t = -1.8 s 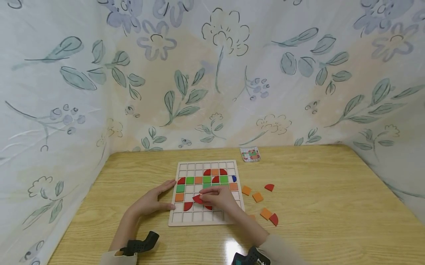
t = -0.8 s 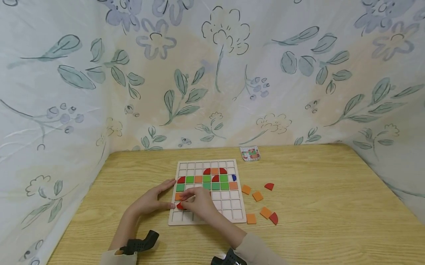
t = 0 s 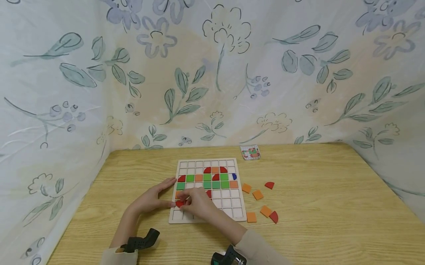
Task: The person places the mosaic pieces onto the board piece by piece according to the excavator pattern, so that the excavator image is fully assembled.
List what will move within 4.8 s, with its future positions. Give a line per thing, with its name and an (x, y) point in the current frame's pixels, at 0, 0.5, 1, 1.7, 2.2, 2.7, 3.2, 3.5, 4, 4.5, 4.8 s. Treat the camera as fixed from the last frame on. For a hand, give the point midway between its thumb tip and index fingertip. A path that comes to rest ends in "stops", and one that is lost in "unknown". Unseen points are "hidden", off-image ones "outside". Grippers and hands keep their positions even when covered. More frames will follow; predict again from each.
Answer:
orange square tile: (258, 194) (258, 194) (258, 194) (258, 194) (258, 194) (258, 194) (258, 194) (258, 194) (257, 192) (251, 190) (234, 191)
right hand: (178, 205) (179, 205) (177, 206) (178, 204) (206, 190) (250, 181) (266, 179) (260, 187) (258, 193) (252, 192) (235, 192)

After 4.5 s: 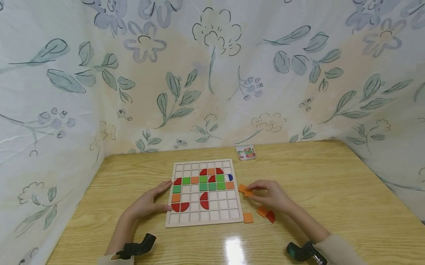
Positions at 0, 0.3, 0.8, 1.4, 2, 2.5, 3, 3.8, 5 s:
orange square tile: (248, 193) (231, 194) (214, 194) stops
orange square tile: (242, 188) (242, 188) (242, 188) (242, 188) (242, 188) (242, 188) (242, 188) (243, 189) (225, 193)
right hand: (249, 195) (232, 196) (214, 197) (213, 199) (214, 196) (237, 183) (244, 186) (243, 188) (225, 193)

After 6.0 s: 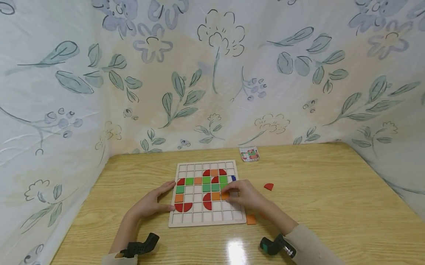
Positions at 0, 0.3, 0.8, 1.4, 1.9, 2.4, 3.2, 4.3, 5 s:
orange square tile: (251, 219) (251, 219) (251, 219) (251, 219) (251, 219) (251, 220) (250, 217) (221, 205) (215, 205)
right hand: (225, 198) (225, 198) (227, 196) (245, 209) (248, 219) (249, 221) (250, 219) (222, 209) (217, 213)

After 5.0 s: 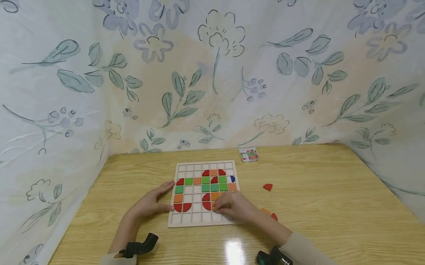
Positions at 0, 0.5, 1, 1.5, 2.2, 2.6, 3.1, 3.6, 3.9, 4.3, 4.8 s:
orange square tile: (266, 211) (266, 211) (266, 211) (266, 211) (266, 211) (266, 214) (266, 214) (266, 215) (265, 213) (255, 208) (230, 204)
right hand: (216, 212) (215, 213) (228, 205) (252, 204) (266, 209) (265, 214) (266, 214) (266, 216) (266, 213) (256, 208) (231, 206)

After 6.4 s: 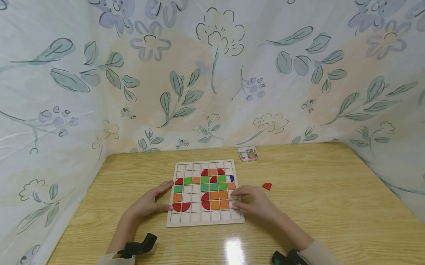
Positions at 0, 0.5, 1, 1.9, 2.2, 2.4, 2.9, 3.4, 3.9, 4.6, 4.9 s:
red quarter-circle tile: (267, 185) (267, 186) (267, 186) (265, 188) (264, 188) (261, 188) (247, 190) (233, 194) stops
right hand: (233, 201) (263, 183) (268, 186) (266, 189) (265, 190) (262, 189) (246, 191) (233, 196) (233, 196) (232, 196) (229, 195)

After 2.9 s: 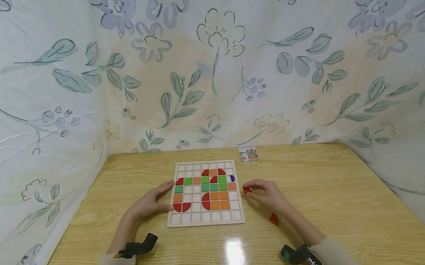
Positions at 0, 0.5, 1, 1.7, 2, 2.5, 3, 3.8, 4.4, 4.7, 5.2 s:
red quarter-circle tile: (247, 190) (234, 194) stops
red quarter-circle tile: (274, 219) (274, 219) (274, 219) (274, 219) (274, 219) (274, 219) (274, 219) (274, 219) (268, 219) (267, 217) (256, 209)
right hand: (246, 191) (234, 197) (233, 196) (232, 196) (230, 196) (226, 198) (233, 197) (271, 208) (269, 218) (265, 218) (254, 211)

